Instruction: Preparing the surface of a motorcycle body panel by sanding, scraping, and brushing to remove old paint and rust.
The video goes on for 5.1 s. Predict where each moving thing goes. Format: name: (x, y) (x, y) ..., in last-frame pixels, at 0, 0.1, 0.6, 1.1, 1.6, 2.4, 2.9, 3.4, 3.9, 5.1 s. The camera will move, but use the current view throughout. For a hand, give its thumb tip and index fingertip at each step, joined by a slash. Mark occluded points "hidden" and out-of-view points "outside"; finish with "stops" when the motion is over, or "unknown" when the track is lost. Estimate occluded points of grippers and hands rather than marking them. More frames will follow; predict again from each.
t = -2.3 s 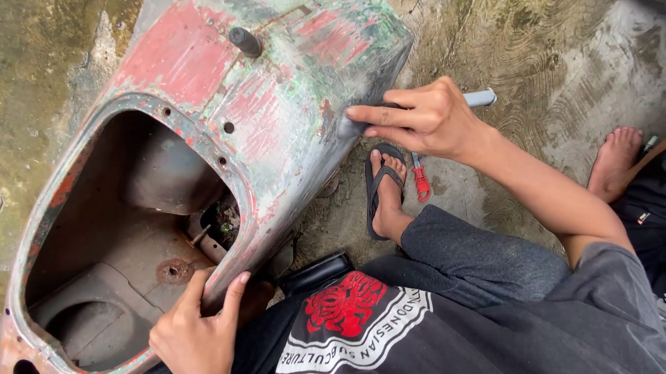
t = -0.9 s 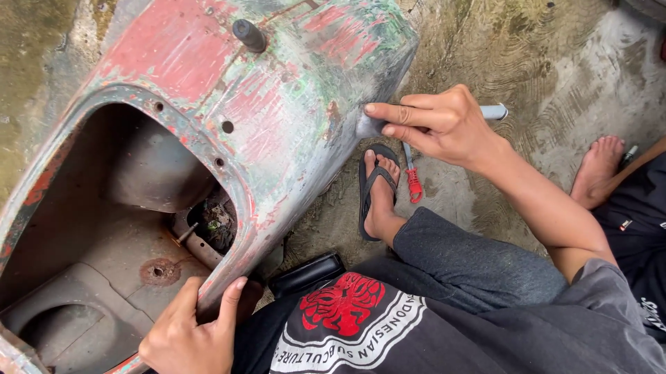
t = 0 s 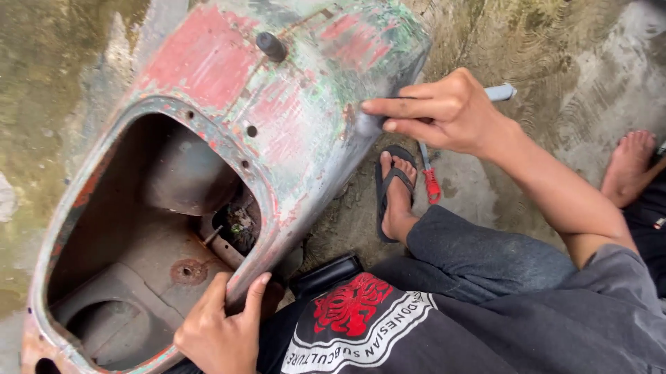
metal scraper with grey handle: (414, 111) (424, 97) (433, 117) (427, 127) (407, 131) (403, 162) (403, 162) (398, 175) (389, 174) (398, 161)
right hand: (387, 119)/(368, 105) (393, 113)/(374, 100) (406, 125)/(393, 113) (399, 135)/(387, 120) (382, 144)/(367, 129) (395, 177)/(393, 143) (391, 179)/(388, 147) (384, 188)/(380, 158) (374, 184)/(379, 154) (383, 174)/(385, 138)

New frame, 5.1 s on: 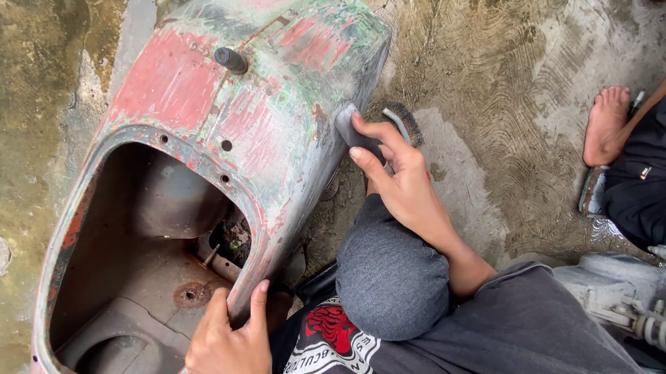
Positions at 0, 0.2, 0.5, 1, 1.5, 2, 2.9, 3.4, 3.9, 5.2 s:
metal scraper with grey handle: (368, 145) (369, 147) (366, 147) (365, 143) (371, 156) (370, 158) (367, 147) (368, 153) (373, 158) (365, 160)
right hand: (356, 160)/(353, 126) (356, 159)/(353, 128) (355, 155)/(352, 125) (355, 152)/(351, 122) (359, 163)/(356, 134) (358, 162)/(355, 131) (358, 159)/(352, 129) (357, 165)/(353, 139) (359, 164)/(356, 134) (354, 169)/(350, 141)

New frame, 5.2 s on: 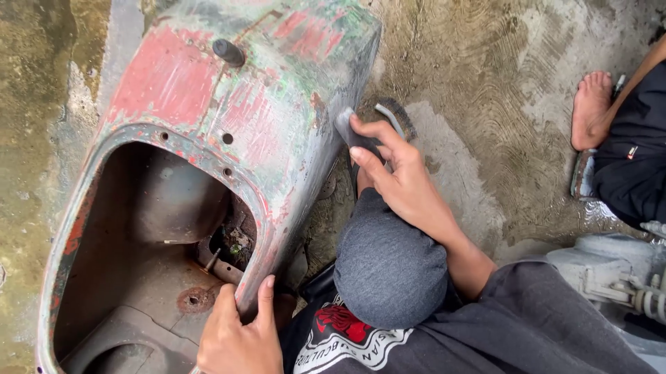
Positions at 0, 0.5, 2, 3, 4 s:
metal scraper with grey handle: (366, 145) (366, 143) (363, 126) (361, 135) (363, 142)
right hand: (356, 155)/(350, 128) (355, 151)/(351, 121) (352, 138)/(348, 110) (353, 148)/(350, 120) (355, 152)/(351, 124)

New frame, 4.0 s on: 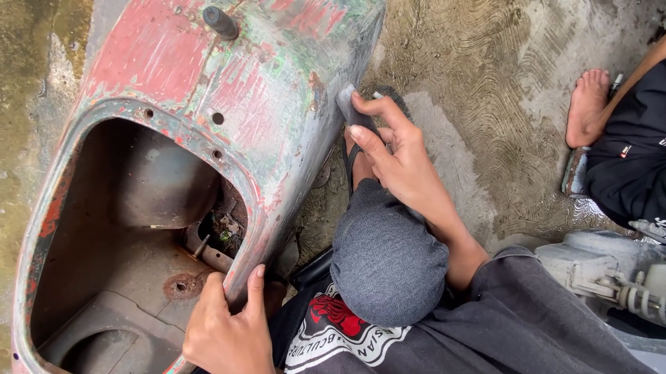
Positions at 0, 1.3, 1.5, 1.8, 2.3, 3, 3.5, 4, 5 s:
metal scraper with grey handle: (364, 125) (366, 124) (365, 119) (364, 121) (360, 122) (416, 27) (368, 61) (393, 71) (382, 86)
scooter body shell with peeling paint: (204, 155) (202, 152) (201, 151) (204, 155) (204, 153) (193, 153) (201, 156) (220, 132) (212, 150)
left hand: (255, 267)/(225, 284) (254, 263)/(225, 284) (253, 262)/(225, 286) (253, 264)/(225, 283) (255, 263)/(226, 287) (249, 267)/(223, 289) (251, 268)/(198, 264) (370, 178)/(355, 146) (367, 144)/(350, 109)
right hand: (355, 135)/(352, 105) (356, 132)/(351, 107) (353, 130)/(351, 106) (355, 129)/(352, 106) (351, 133)/(347, 108) (394, 13)/outside (365, 73)/(351, 27) (370, 91)/(352, 76) (366, 104)/(351, 84)

